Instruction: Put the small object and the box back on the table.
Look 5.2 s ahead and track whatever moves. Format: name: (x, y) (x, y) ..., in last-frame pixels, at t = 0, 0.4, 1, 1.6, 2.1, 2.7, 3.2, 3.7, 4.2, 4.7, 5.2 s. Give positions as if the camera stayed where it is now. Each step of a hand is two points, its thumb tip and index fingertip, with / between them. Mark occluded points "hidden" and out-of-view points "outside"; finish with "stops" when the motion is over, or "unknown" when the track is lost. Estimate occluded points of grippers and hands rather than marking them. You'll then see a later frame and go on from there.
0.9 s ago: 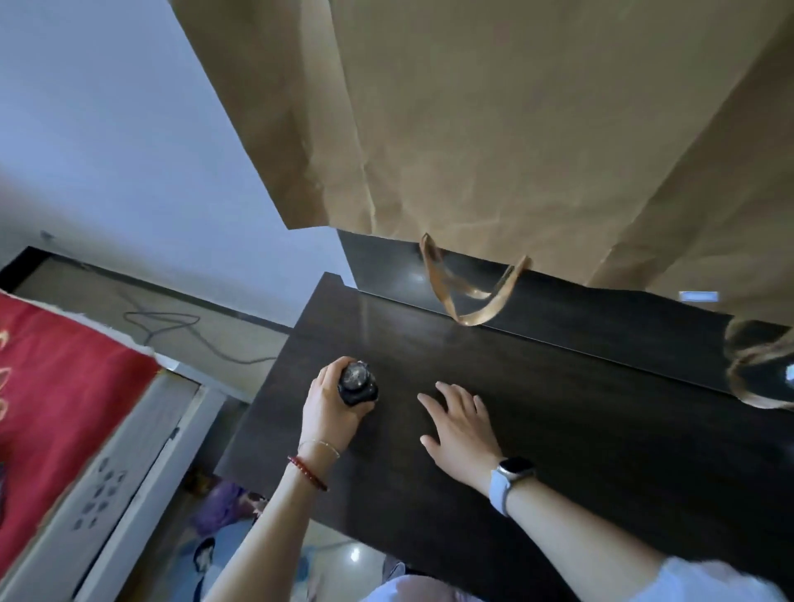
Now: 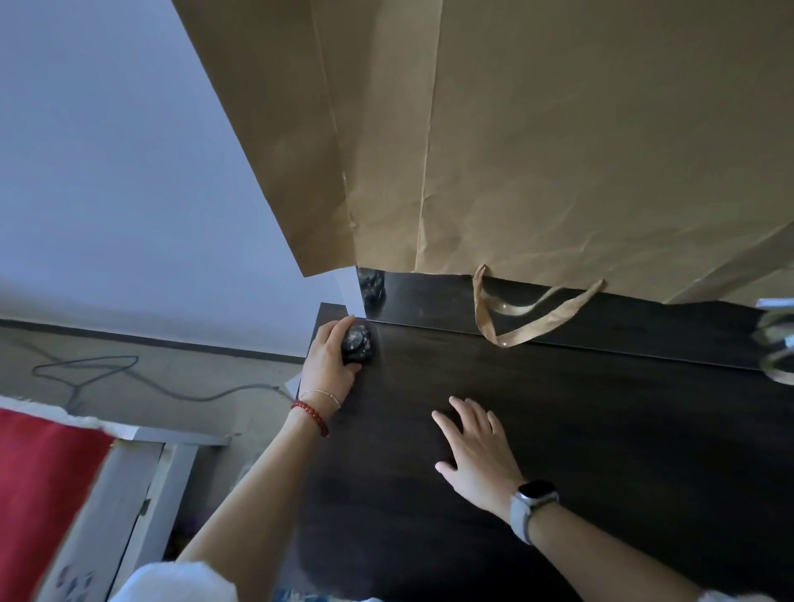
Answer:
white lidded box with clasp: hidden hidden outside outside outside outside outside outside (618, 519) (605, 505) (605, 505)
small tan gourd: hidden hidden hidden outside outside outside outside outside (569, 492) (625, 476) outside
left hand: (356, 367)/(352, 319) (363, 393)/(337, 349) (759, 525)/(751, 484) outside outside outside outside outside (588, 498)/(576, 497) (642, 488)/(641, 479) outside/(789, 451)
right hand: (441, 496)/(440, 432) (446, 476)/(449, 428) outside outside outside outside outside outside (681, 534)/(663, 518) (711, 517)/(706, 482) outside

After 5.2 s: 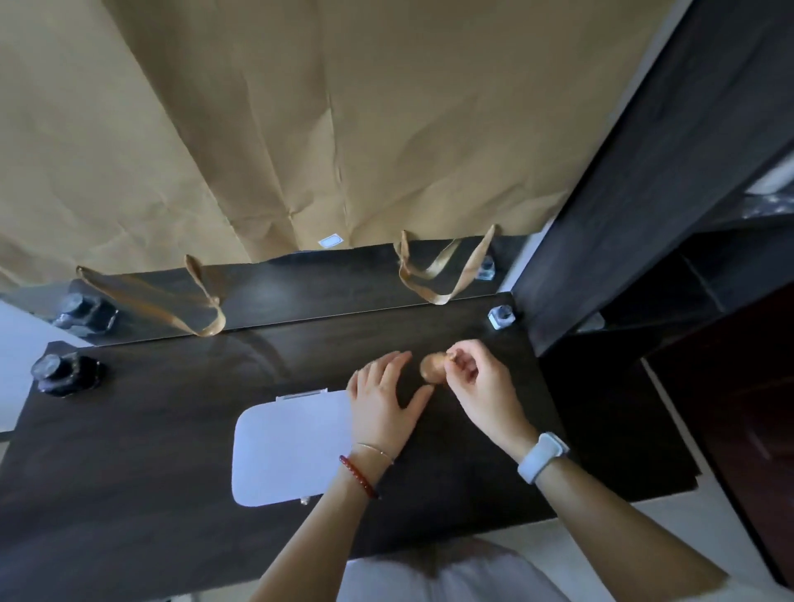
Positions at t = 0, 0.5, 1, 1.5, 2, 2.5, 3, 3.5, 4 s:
small tan gourd: (435, 367) (474, 315) stops
small clear plastic compartment case: (591, 323) (591, 323) (591, 323) (591, 323) (591, 323) (613, 301) (701, 395) (716, 439) (634, 419)
left hand: (428, 381)/(409, 355) (382, 399)/(359, 368) (384, 401)/(361, 369) (453, 394)/(443, 365) (634, 335)/(590, 286) (623, 338)/(595, 288) (666, 398)/(631, 369) (703, 439)/(700, 427) (609, 458)/(599, 407)
right hand: (446, 363)/(447, 356) (485, 304)/(486, 296) (494, 377)/(491, 358) (594, 404)/(594, 380) (600, 352)/(589, 316) (617, 353)/(635, 333) (737, 394)/(733, 395) (726, 424)/(710, 427) (659, 425)/(652, 411)

